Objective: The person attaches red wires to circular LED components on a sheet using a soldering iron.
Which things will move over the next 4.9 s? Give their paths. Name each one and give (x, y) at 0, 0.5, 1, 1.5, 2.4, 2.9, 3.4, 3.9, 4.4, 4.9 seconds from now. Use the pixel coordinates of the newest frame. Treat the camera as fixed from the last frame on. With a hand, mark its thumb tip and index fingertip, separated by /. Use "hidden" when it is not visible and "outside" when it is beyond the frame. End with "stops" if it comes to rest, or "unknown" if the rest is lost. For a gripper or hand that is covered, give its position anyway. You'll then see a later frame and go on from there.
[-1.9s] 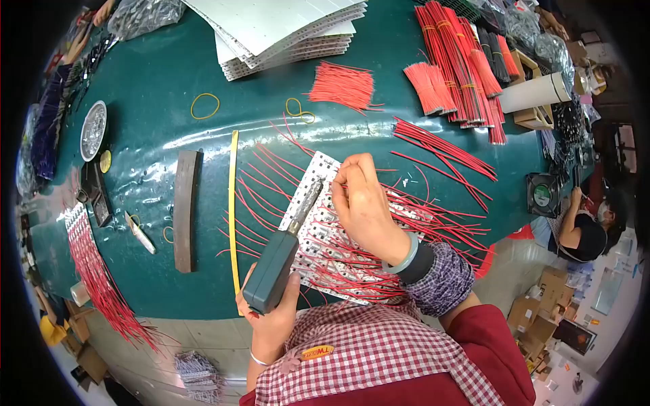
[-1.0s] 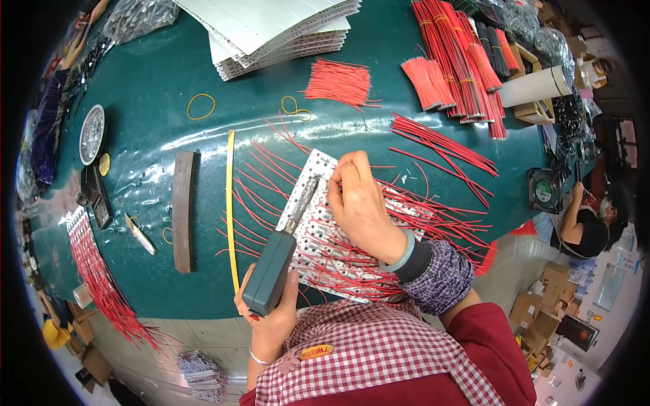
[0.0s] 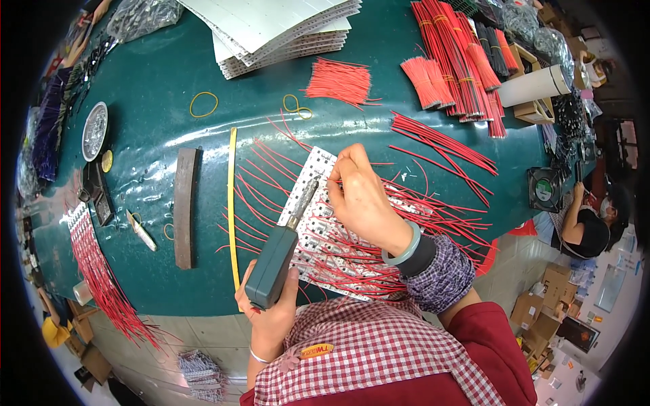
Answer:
dark green soldering iron: (280, 245) (287, 244) (279, 253) (289, 245) (259, 258) (260, 259) (273, 260) (281, 255) stops
red wire: hidden hidden hidden (440, 168) (393, 151) (368, 173) (331, 195) stops
left hand: (293, 269)/(281, 262) (296, 271)/(287, 266) (291, 275)/(282, 270) (295, 270)/(288, 268) (274, 278)/(257, 264) (278, 280)/(257, 265) (287, 282)/(275, 274) (290, 279)/(282, 275) stops

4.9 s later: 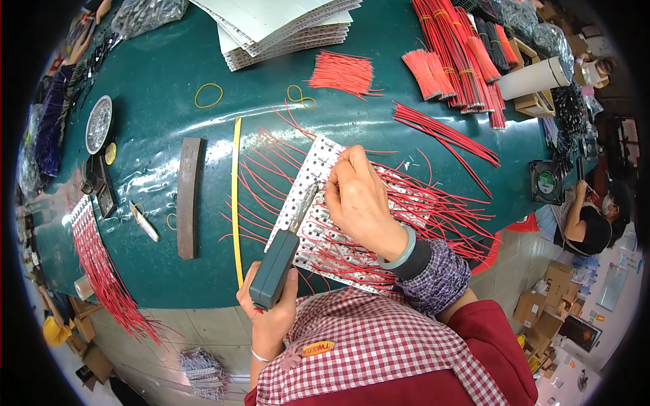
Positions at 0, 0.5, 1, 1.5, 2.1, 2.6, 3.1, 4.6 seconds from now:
dark green soldering iron: (283, 248) (284, 247) (275, 256) (290, 251) (305, 233) (277, 246) (284, 247) (261, 255)
red wire: (333, 182) (332, 182) (335, 184) (341, 181) (349, 178) (332, 183) (332, 184) hidden
left hand: (290, 273)/(282, 268) (291, 274)/(283, 268) (291, 277)/(281, 274) (298, 275)/(282, 266) (307, 263)/(294, 254) (288, 269)/(271, 262) (293, 270)/(283, 267) (275, 275)/(258, 262)

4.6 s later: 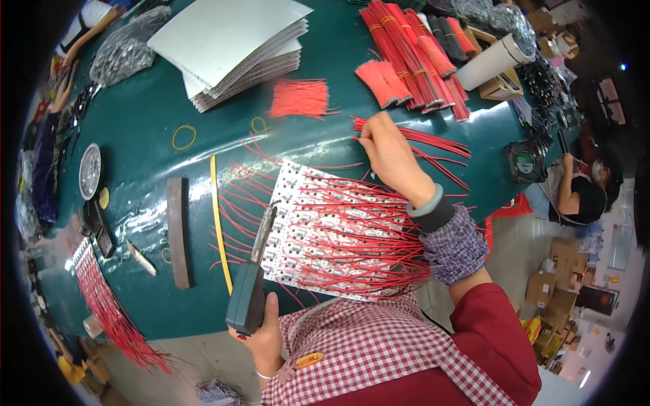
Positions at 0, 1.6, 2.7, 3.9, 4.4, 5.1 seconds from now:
dark green soldering iron: (251, 278) (268, 282) (262, 289) (265, 286) (269, 285) (256, 292)
red wire: (366, 139) (303, 216) (302, 215) (303, 214) (302, 214) hidden
left hand: (267, 295)/(249, 285) (279, 302)/(270, 299) (276, 304)/(265, 301) (279, 302)/(266, 297) (280, 306)/(271, 301) (274, 307)/(253, 294)
right hand: (362, 142)/(364, 136) (301, 215)/(304, 211) (301, 216)/(305, 211) (303, 214)/(305, 211) stops

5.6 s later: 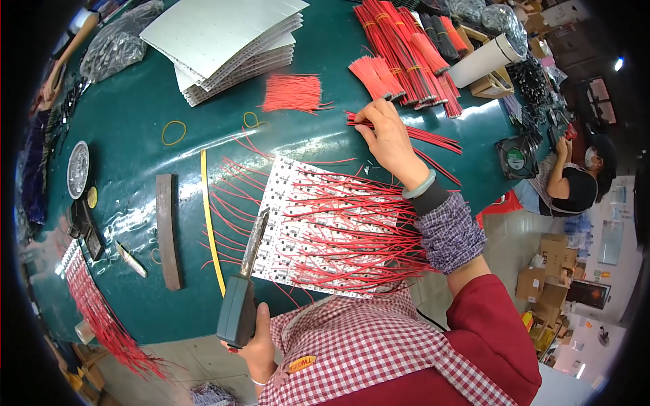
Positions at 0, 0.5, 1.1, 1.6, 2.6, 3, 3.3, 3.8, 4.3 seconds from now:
dark green soldering iron: (242, 286) (243, 291) (249, 294) (255, 297) (256, 303) (261, 293) (261, 294) (257, 300) (262, 297)
red wire: (364, 124) (361, 126) (315, 205) (295, 227) stops
left hand: (257, 305)/(240, 293) (258, 307)/(238, 294) (268, 312)/(245, 297) (270, 312)/(257, 307) (268, 317)/(258, 312) (272, 313)/(262, 307) (272, 313)/(263, 309) (270, 316)/(258, 310) (272, 316)/(264, 313)
right hand: (360, 126)/(362, 118) (357, 129)/(359, 124) (307, 206)/(310, 202) (289, 228)/(294, 224) stops

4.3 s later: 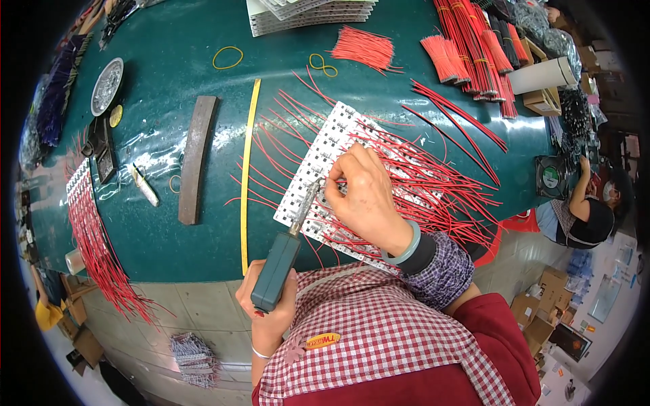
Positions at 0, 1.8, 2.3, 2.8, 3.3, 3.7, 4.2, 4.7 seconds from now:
dark green soldering iron: (284, 250) (270, 258) (257, 253) (259, 252) (266, 260) (275, 259) (276, 258) (266, 265)
red wire: hidden (457, 141) (457, 141) (425, 103) (334, 199) stops
left hand: (289, 273)/(282, 267) (282, 277)/(265, 259) (270, 272)/(254, 257) (273, 272)/(255, 255) (281, 281)/(264, 263) (283, 279)/(275, 271) (282, 279)/(276, 273) (277, 285)/(266, 274)

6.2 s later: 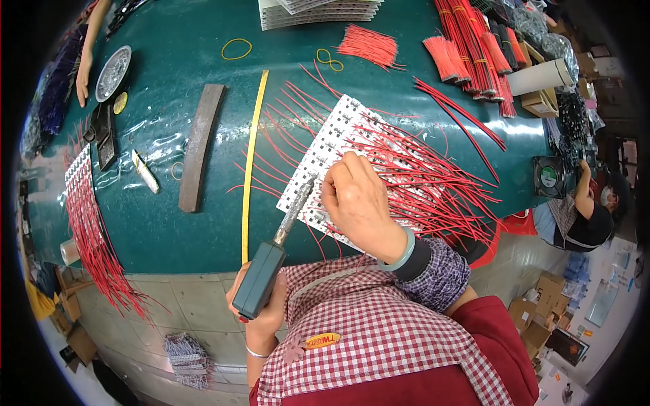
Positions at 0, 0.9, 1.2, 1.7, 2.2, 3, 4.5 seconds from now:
dark green soldering iron: (269, 257) (266, 257) (270, 257) (277, 255) (272, 264) (262, 260) (260, 268)

